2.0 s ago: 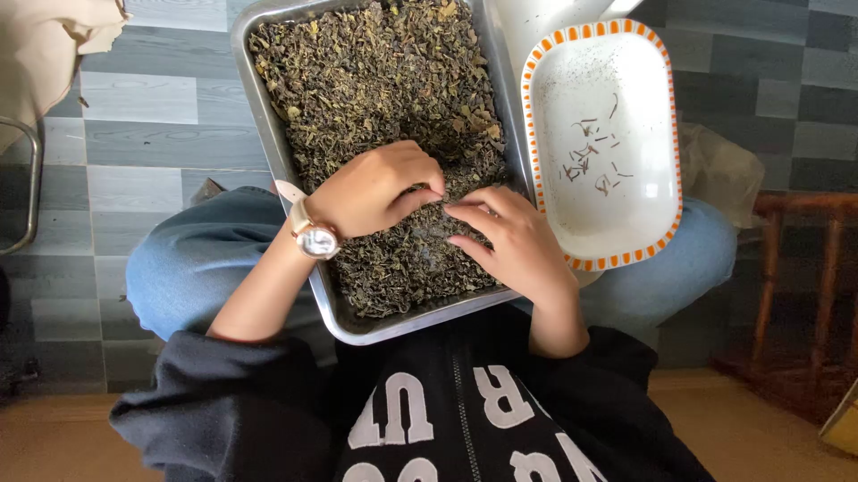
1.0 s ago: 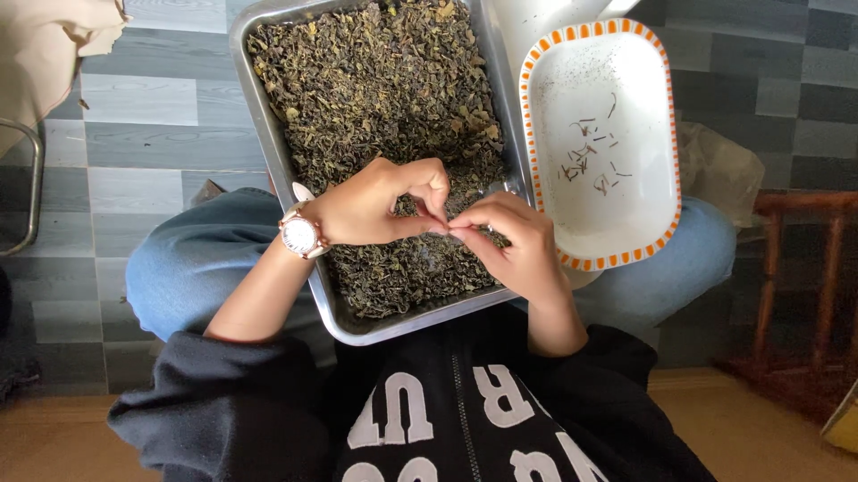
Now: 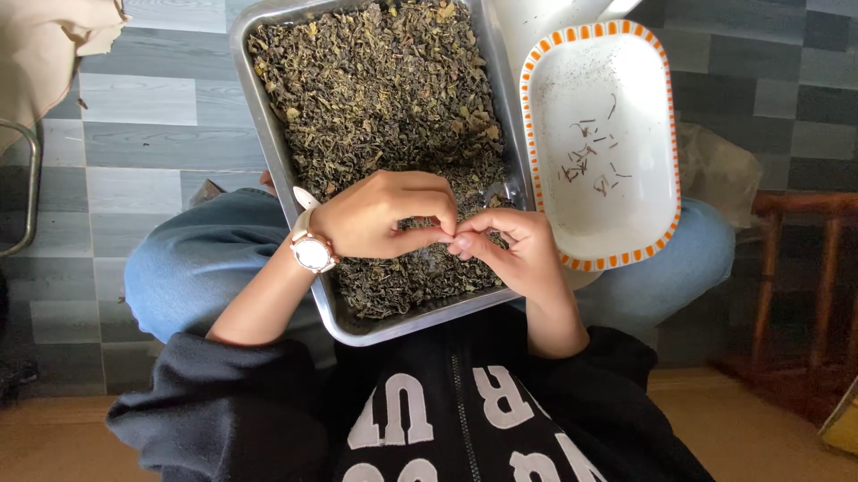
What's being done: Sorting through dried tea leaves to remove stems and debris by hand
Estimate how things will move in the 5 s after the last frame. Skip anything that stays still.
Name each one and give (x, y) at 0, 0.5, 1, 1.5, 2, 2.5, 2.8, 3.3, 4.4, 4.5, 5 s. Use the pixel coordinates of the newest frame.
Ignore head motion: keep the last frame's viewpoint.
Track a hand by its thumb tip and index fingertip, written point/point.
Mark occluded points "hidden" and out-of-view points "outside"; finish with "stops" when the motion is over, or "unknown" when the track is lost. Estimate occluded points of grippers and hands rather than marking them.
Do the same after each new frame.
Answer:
thin tea stem: (453, 238) (449, 238) (447, 251) (444, 251) (582, 170) hidden hidden hidden hidden hidden hidden
left hand: (446, 237)/(448, 232) (436, 227)/(438, 225) (440, 247)/(442, 221) (441, 253)/(427, 207) (424, 224)/(428, 207) (414, 220)/(423, 214) (414, 218)/(415, 210) (414, 205)/(416, 199) (405, 222)/(407, 219) stops
right hand: (458, 232)/(453, 245) (460, 252)/(461, 243) (449, 254)/(455, 243) (448, 252)/(451, 255) (585, 167)/(587, 173) (561, 166)/(577, 156) (545, 171)/(559, 161) (480, 206)/(482, 197) (442, 238)/(426, 235) (447, 237)/(429, 235) (437, 245)/(440, 241)

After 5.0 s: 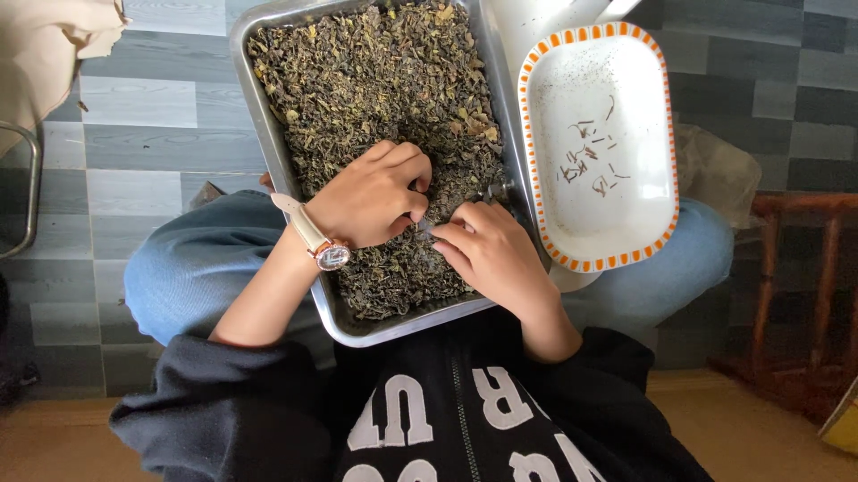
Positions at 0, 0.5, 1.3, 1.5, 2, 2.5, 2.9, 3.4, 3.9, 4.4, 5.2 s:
thin tea stem: hidden hidden (428, 229) (428, 233) (457, 219) (577, 165) hidden hidden hidden hidden hidden
left hand: (402, 218)/(408, 217) (408, 229)/(413, 224) (413, 225)/(411, 225) (419, 231)/(417, 229) (422, 213)/(425, 209) (418, 230)/(432, 219) (419, 186)/(415, 180) (410, 205)/(410, 194) (399, 206)/(406, 195) (406, 206)/(405, 201) (436, 244)/(436, 220)
right hand: (436, 244)/(439, 239) (433, 236)/(432, 234) (438, 233)/(438, 228) (437, 231)/(437, 231) (468, 215)/(458, 221) (566, 168)/(583, 187) (518, 183)/(530, 197) (497, 193)/(517, 203) (497, 192)/(516, 204) (496, 194)/(511, 208) (450, 238)/(448, 234)

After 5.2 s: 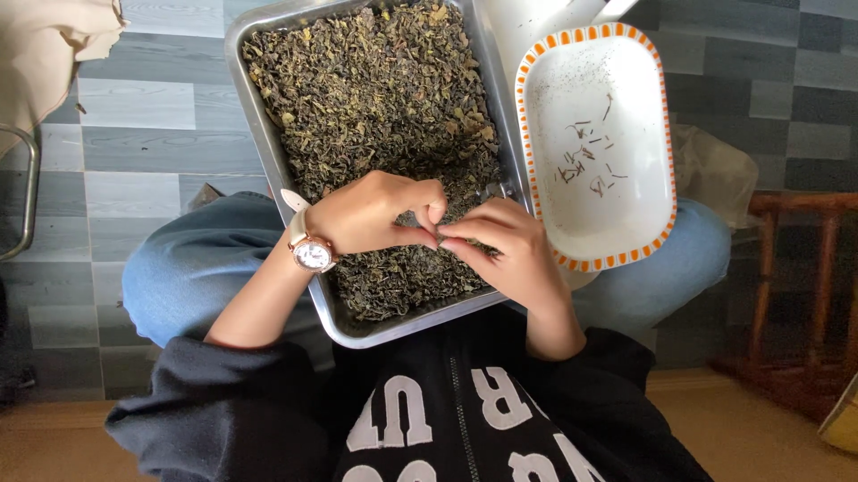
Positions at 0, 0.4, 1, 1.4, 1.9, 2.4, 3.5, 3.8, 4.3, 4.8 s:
thin tea stem: (438, 237) (438, 239) (575, 165) hidden hidden hidden hidden hidden hidden hidden
thin tea stem: hidden hidden hidden hidden (440, 233) (444, 245) (559, 184) hidden hidden hidden
left hand: (434, 245)/(434, 221) (435, 246)/(437, 221) (402, 212)/(405, 202) (416, 212)/(414, 205) (436, 237)/(435, 225) (437, 247)/(437, 225) (430, 223)/(434, 226) (425, 219)/(427, 219) (424, 218)/(426, 215) (426, 271)/(440, 265)
right hand: (448, 239)/(445, 234) (448, 238)/(443, 240) (576, 166)/(583, 169) (567, 168)/(572, 171) (467, 225)/(465, 227) (453, 239)/(450, 251) (561, 184)/(563, 186) (508, 245)/(509, 230) (453, 255)/(438, 243) (487, 211)/(472, 210)

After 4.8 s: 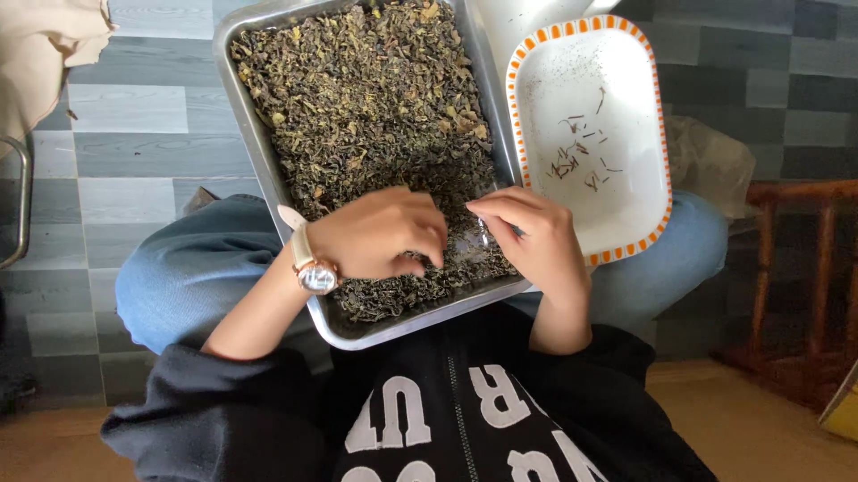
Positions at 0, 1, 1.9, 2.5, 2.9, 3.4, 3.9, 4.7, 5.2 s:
thin tea stem: hidden hidden (450, 216) (456, 227) (466, 231) (607, 133) stops
left hand: (425, 270)/(440, 264) (412, 220)/(404, 218) (414, 219)/(408, 218) (413, 220)/(412, 218) (416, 221)/(413, 218) (418, 228)/(421, 225) (421, 226)/(418, 224) (435, 252)/(436, 227) (436, 249)/(448, 227)
right hand: (486, 210)/(470, 209) (438, 229)/(436, 232) (465, 225)/(452, 215) (468, 224)/(458, 219) (471, 231)/(469, 228) (604, 166)/(623, 148) (538, 178)/(549, 165) (449, 243)/(448, 246) (450, 233)/(452, 242)

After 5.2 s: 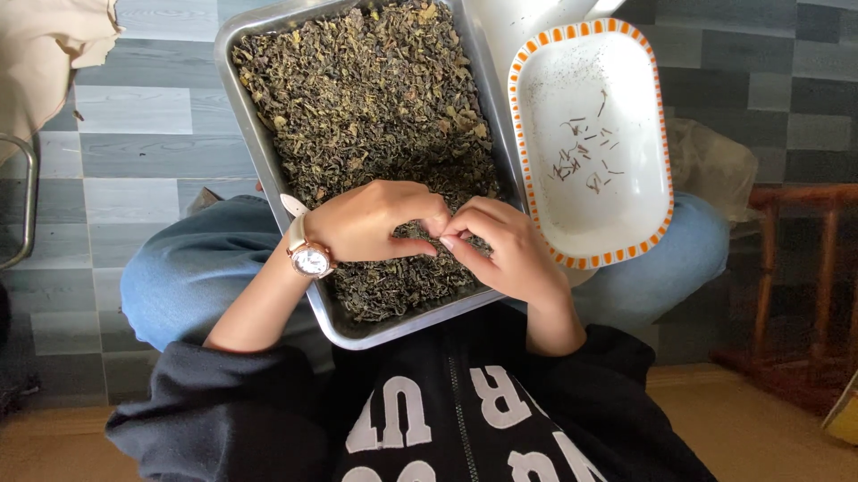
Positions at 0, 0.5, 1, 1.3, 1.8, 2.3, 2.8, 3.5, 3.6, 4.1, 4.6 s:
left hand: (434, 250)/(445, 227) (431, 224)/(433, 224) (406, 199)/(416, 198) (404, 198)/(412, 197) (400, 198)/(408, 199) (404, 197)/(408, 201) (401, 196)/(407, 198) (403, 198)/(409, 200) (402, 198)/(409, 201) (400, 196)/(407, 200) (421, 251)/(426, 247)
right hand: (448, 233)/(450, 242) (455, 222)/(453, 230) (422, 243)/(422, 243) (429, 244)/(430, 246) (447, 227)/(441, 236) (452, 229)/(450, 228) (439, 231)/(435, 235) (448, 222)/(443, 220) (447, 223)/(443, 216) (449, 227)/(441, 228) (470, 214)/(475, 220)

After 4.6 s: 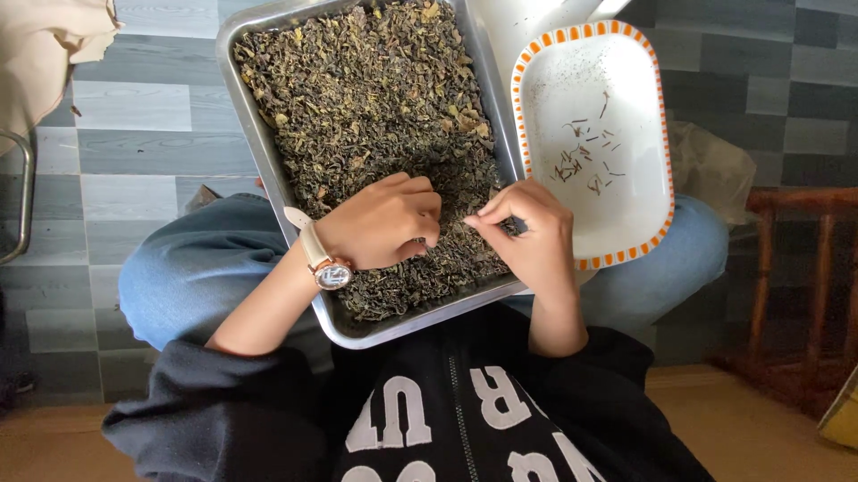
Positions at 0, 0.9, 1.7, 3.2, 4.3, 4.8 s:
thin tea stem: hidden hidden (446, 262) (581, 111) stops
left hand: (425, 249)/(430, 245) (419, 250)/(418, 239) (438, 260)/(440, 259) (411, 214)/(413, 202) (399, 186)/(405, 185) (400, 188)/(404, 187)
right hand: (476, 213)/(480, 219) (535, 172)/(548, 150) (448, 259)/(446, 270) (452, 235)/(454, 202) (454, 239)/(452, 242) (454, 240)/(458, 242)

